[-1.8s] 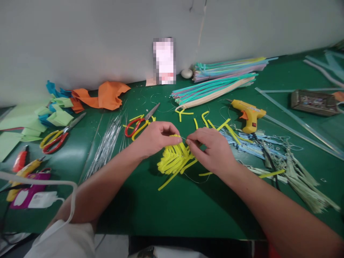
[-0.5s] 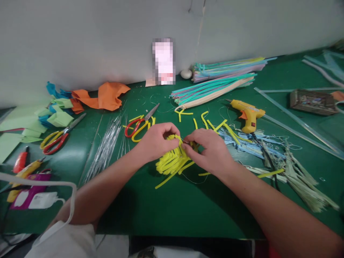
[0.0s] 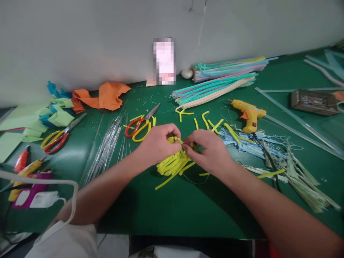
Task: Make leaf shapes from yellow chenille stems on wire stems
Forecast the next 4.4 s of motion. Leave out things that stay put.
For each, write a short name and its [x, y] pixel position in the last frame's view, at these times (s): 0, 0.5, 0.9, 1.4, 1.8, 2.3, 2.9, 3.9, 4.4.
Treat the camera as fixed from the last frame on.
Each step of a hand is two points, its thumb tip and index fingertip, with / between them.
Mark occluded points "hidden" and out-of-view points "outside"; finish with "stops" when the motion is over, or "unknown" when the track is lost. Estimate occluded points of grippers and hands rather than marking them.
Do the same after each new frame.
yellow chenille leaf on wire stem: [174, 159] [175, 160] [174, 162] [177, 162] [175, 164] [167, 145] [171, 148] [168, 127] [171, 130]
left hand: [175, 144]/[178, 142] [175, 142]/[177, 142] [176, 143]/[178, 141] [171, 143]/[172, 146] [174, 146]/[175, 146] [172, 124]/[169, 125] [176, 125]/[176, 126] [159, 113]/[157, 111] [164, 117]/[159, 108]
right hand: [185, 145]/[185, 147] [184, 146]/[184, 148] [184, 146]/[184, 148] [183, 147]/[183, 150] [182, 148]/[183, 150] [211, 125]/[213, 112] [188, 139]/[187, 142] [214, 122]/[209, 114] [186, 139]/[188, 138]

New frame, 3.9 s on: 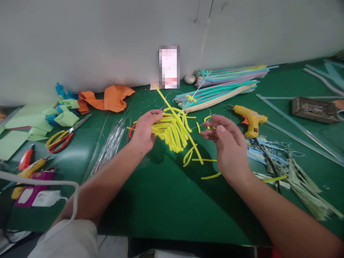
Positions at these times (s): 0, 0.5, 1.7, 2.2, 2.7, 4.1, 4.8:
yellow chenille leaf on wire stem: [172, 130] [175, 133] [177, 137] [177, 132] [225, 109] [199, 123] [199, 125]
left hand: [164, 116]/[161, 115] [168, 120]/[163, 112] [171, 119]/[168, 119] [166, 116]/[168, 111] [155, 109]/[156, 102] [184, 141]/[185, 129] [182, 134]/[179, 130]
right hand: [217, 127]/[212, 119] [190, 142]/[191, 142] [201, 136]/[201, 131] [207, 141]/[195, 120] [214, 127]/[207, 123] [199, 134]/[197, 138] [198, 136]/[197, 140]

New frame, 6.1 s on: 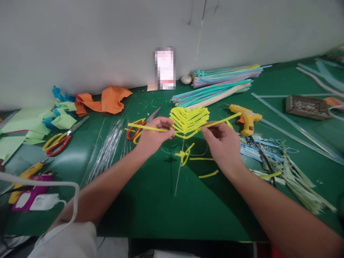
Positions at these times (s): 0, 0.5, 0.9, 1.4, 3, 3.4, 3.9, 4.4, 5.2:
yellow chenille leaf on wire stem: [188, 120] [186, 134] [185, 133] [185, 132] [185, 129] [187, 131] [183, 136] stops
left hand: [176, 132]/[173, 125] [176, 143]/[177, 138] [177, 143]/[177, 144] [180, 141]/[178, 141] [187, 141]/[188, 142] [187, 140]/[186, 137] [193, 135]/[195, 126] [192, 140]/[192, 135] [186, 134]/[185, 137]
right hand: [202, 127]/[204, 128] [194, 138]/[190, 138] [195, 140]/[191, 137] [196, 142]/[190, 138] [184, 141]/[185, 144] [190, 135]/[192, 145] [186, 141]/[184, 146] [185, 142]/[181, 148] [185, 142]/[185, 149]

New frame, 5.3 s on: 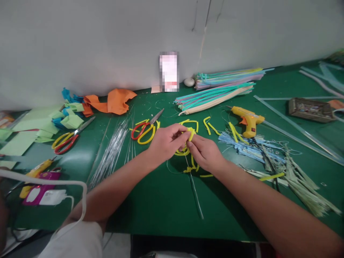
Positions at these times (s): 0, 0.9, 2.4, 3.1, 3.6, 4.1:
left hand: [190, 134]/[189, 137] [186, 134]/[184, 138] [177, 124]/[174, 126] [178, 140]/[176, 144] [179, 139]/[174, 142] [190, 145]/[183, 146]
right hand: [188, 143]/[187, 150] [183, 152]/[194, 156] [182, 148]/[188, 156] [186, 144]/[191, 152] [185, 146]/[191, 153] [187, 147]/[188, 152]

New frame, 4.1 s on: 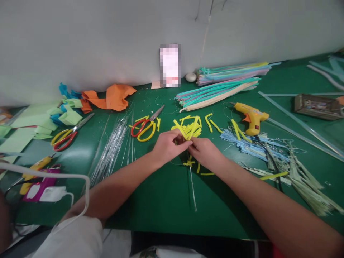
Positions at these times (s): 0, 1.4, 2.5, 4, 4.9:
yellow chenille leaf on wire stem: [189, 130] [188, 131] [189, 132] [188, 132] [191, 122]
left hand: [191, 143]/[184, 144] [189, 146]/[186, 143] [189, 144]/[187, 140] [180, 146]/[181, 144] [186, 130]/[184, 129]
right hand: [188, 145]/[189, 149] [186, 140]/[189, 139] [188, 137]/[193, 138] [197, 134]/[198, 134] [210, 124]/[212, 125]

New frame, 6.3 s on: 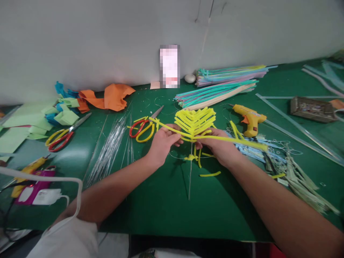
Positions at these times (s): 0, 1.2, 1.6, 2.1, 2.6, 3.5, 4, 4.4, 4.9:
yellow chenille leaf on wire stem: [194, 122] [193, 125] [194, 125] [198, 123] [198, 124] [198, 126] stops
left hand: [182, 135]/[179, 130] [181, 128]/[177, 132] [182, 131]/[177, 132] [188, 136]/[181, 130] [183, 130]/[180, 129] [181, 126]/[174, 125] [183, 128]/[176, 124] [183, 126]/[177, 127] [183, 124]/[172, 120]
right hand: [194, 138]/[195, 140] [188, 149]/[188, 138] [190, 142]/[190, 140] [192, 141]/[193, 138] [191, 142]/[189, 135] [188, 143]/[187, 139] [190, 141]/[189, 137] [189, 142]/[195, 148] [189, 141]/[196, 149]

